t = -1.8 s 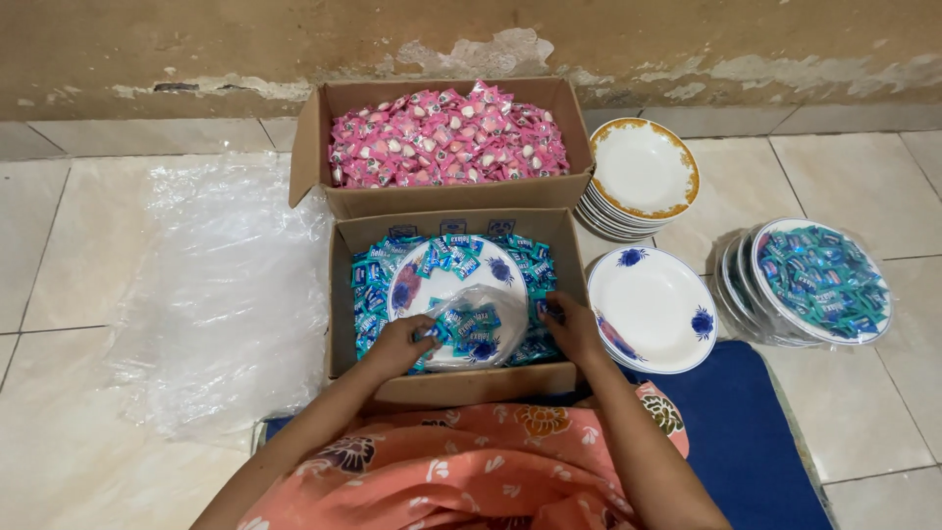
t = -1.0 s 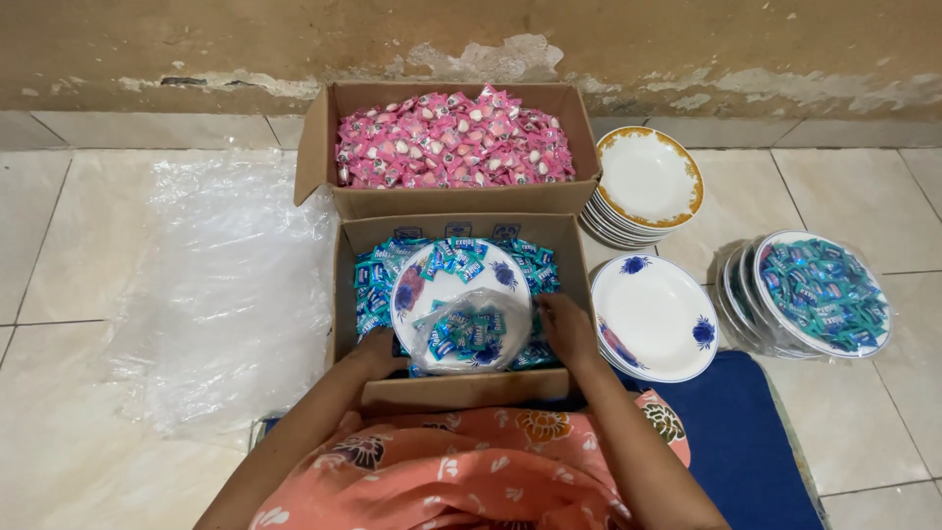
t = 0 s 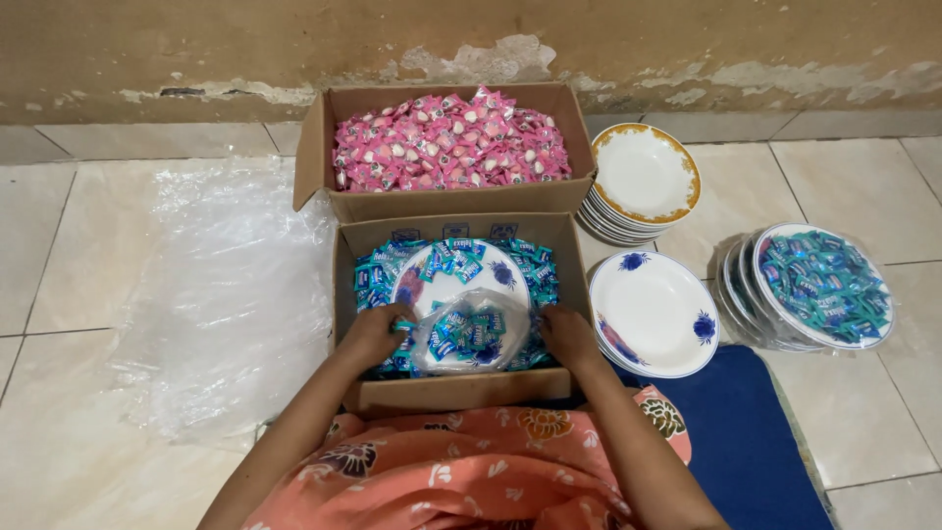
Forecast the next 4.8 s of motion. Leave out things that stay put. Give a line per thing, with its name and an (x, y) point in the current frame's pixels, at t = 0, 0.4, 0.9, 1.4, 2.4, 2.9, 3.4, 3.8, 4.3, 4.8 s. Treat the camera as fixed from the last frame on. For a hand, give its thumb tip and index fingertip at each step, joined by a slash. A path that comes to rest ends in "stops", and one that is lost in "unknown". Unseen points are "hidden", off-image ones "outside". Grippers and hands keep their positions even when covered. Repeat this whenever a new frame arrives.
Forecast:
blue wrapped candy: (403, 324) (445, 337) hidden hidden hidden hidden hidden hidden hidden hidden
blue wrapped candy: hidden hidden hidden hidden hidden hidden hidden (546, 291) (542, 305) (504, 320)
left hand: (405, 334)/(413, 318) (449, 340)/(460, 318) (425, 356)/(437, 332) (429, 353)/(439, 331) (431, 349)/(437, 329) (389, 364)/(397, 350) (372, 340)/(384, 315) (375, 329)/(382, 302) (446, 347)/(449, 316) (389, 309)/(391, 305)
right hand: (540, 323)/(537, 315) (514, 322)/(511, 313) (452, 363)/(446, 352) (461, 352)/(458, 351) (473, 341)/(462, 325) (540, 345)/(532, 334) (543, 312)/(533, 310) (541, 296)/(546, 294) (532, 312)/(539, 301) (508, 328)/(500, 308)

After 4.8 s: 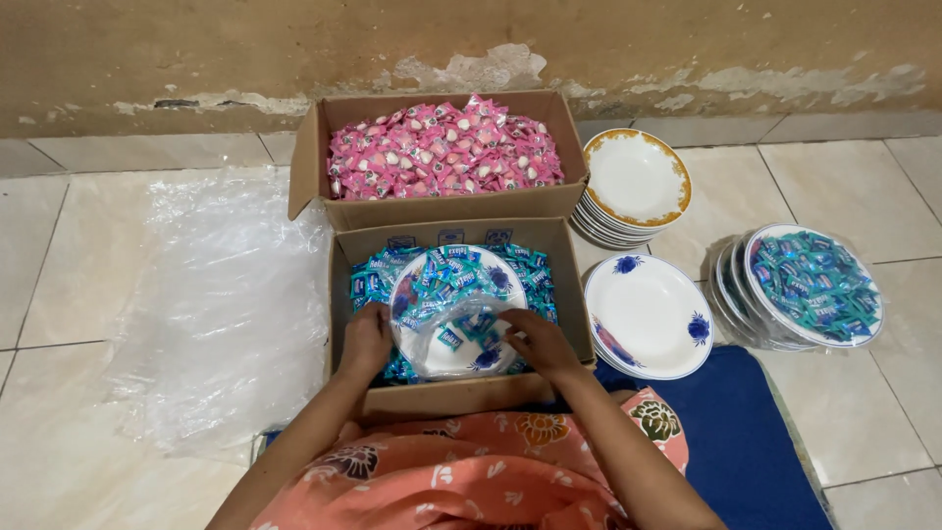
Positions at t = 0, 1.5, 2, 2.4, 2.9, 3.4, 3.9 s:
blue wrapped candy: hidden (548, 309) (496, 342) hidden hidden hidden hidden
left hand: (386, 318)/(388, 314) (393, 346)/(388, 346) (414, 328)/(416, 340) (442, 331)/(440, 330) (414, 377)/(392, 331) (378, 380)/(378, 375) (376, 351)/(383, 336)
right hand: (505, 335)/(497, 315) (542, 314)/(546, 301) (490, 348)/(493, 333) (496, 346)/(484, 320) (526, 347)/(524, 322) (525, 362)/(522, 353) (530, 363)/(525, 353)

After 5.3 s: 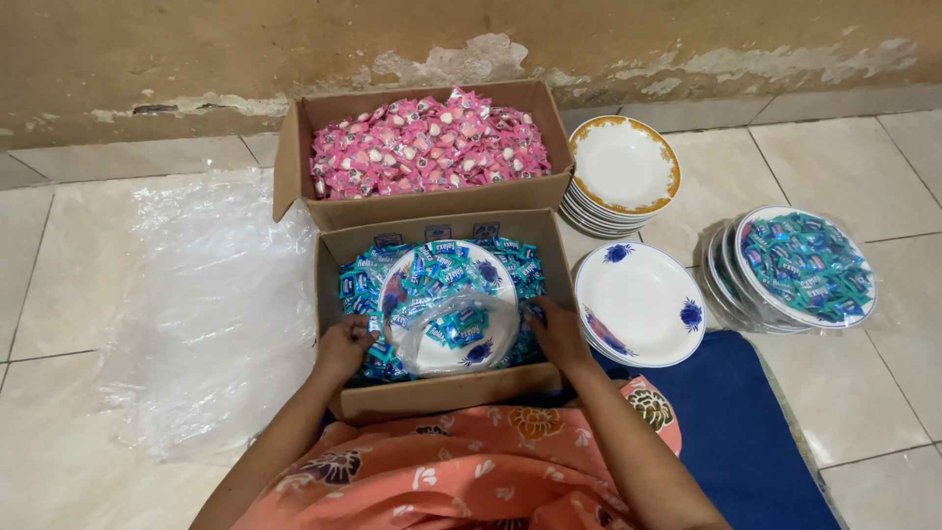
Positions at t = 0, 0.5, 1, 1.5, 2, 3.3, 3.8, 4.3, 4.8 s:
left hand: (375, 335)/(371, 326) (445, 348)/(431, 327) (381, 355)/(375, 347) (381, 379)/(376, 362) (365, 358)/(375, 358) (428, 349)/(436, 345) (418, 326)/(423, 307) (393, 383)/(394, 364) (368, 371)/(376, 367)
right hand: (528, 316)/(529, 301) (516, 334)/(516, 322) (494, 311)/(490, 295) (521, 364)/(515, 336) (531, 329)/(520, 321) (488, 329)/(486, 320) (494, 326)/(482, 307) (527, 365)/(518, 346) (529, 322)/(523, 307)

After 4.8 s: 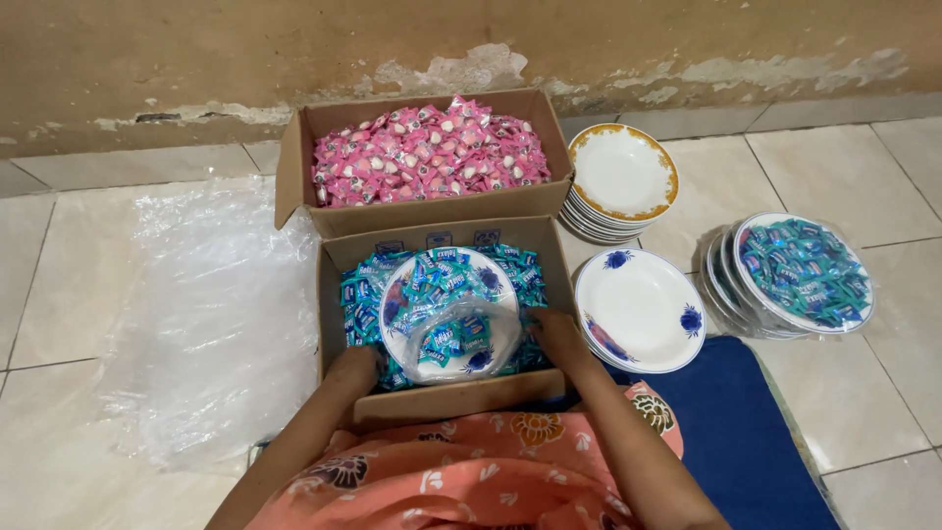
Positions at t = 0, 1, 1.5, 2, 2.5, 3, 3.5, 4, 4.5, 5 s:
blue wrapped candy: hidden (532, 315) (533, 315) (529, 316) (490, 336) hidden hidden hidden hidden hidden
left hand: (369, 377)/(378, 373) (380, 390)/(371, 382) (378, 391)/(384, 382) (369, 359)/(377, 357) (448, 341)/(439, 328) (381, 373)/(370, 347) (372, 374)/(384, 366) (379, 338)/(378, 331) (422, 345)/(415, 339) (409, 342)/(414, 329)
right hand: (530, 327)/(524, 312) (535, 316)/(530, 305) (534, 317)/(529, 308) (536, 316)/(531, 305) (488, 342)/(480, 329) (524, 332)/(520, 312) (526, 354)/(512, 344) (525, 342)/(515, 333) (533, 328)/(525, 322) (492, 336)/(477, 323)

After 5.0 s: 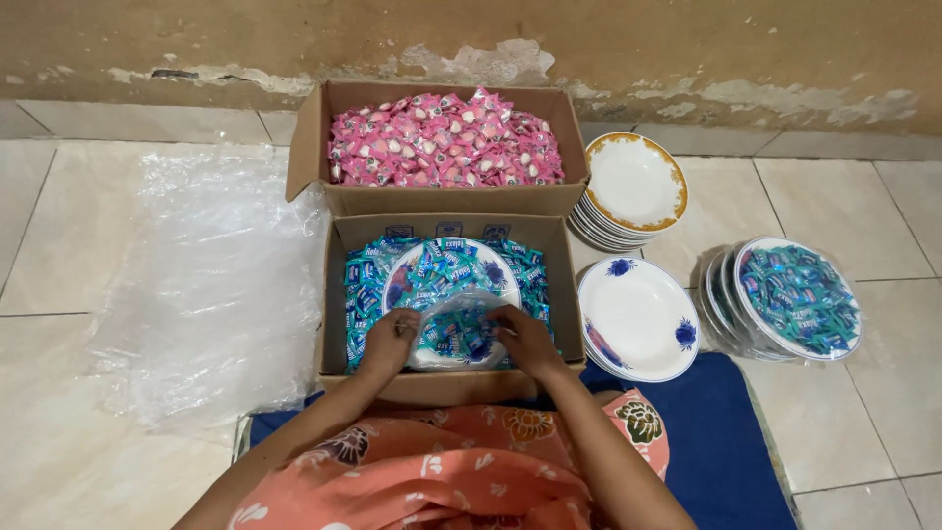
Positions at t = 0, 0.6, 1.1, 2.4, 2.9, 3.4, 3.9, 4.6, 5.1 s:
left hand: (413, 329)/(419, 316) (387, 370)/(387, 365) (373, 339)/(384, 329) (432, 336)/(446, 322) (419, 357)/(431, 331) (421, 353)/(433, 327) (421, 355)/(431, 329) (382, 344)/(382, 322) (383, 371)/(380, 365)
right hand: (499, 330)/(485, 317) (521, 365)/(520, 350) (518, 364)/(514, 357) (485, 342)/(477, 327) (433, 340)/(443, 328) (452, 358)/(460, 369) (442, 344)/(441, 329) (508, 303)/(501, 301) (522, 362)/(522, 345)

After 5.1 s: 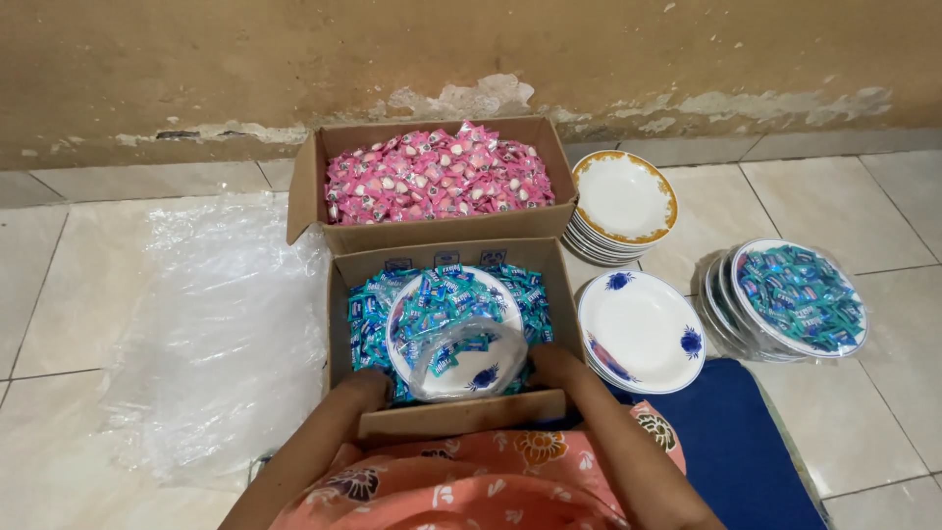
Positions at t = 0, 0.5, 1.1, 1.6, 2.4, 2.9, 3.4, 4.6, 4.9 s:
blue wrapped candy: hidden (534, 328) (552, 314) (505, 334) hidden hidden hidden hidden hidden
blue wrapped candy: hidden hidden hidden hidden hidden hidden hidden (404, 378) (446, 371)
left hand: (390, 404)/(387, 399) (388, 402)/(385, 402) (379, 389)/(386, 381) (416, 364)/(417, 369) (410, 404)/(401, 397) (393, 402)/(396, 395) (382, 384)/(396, 378) (407, 375)/(408, 370) (442, 378)/(447, 362)
right hand: (527, 384)/(527, 368) (532, 343)/(533, 328) (544, 323)/(552, 306) (521, 352)/(515, 327) (517, 390)/(521, 378) (528, 361)/(524, 356) (546, 331)/(541, 323) (524, 339)/(519, 332) (514, 359)/(502, 338)

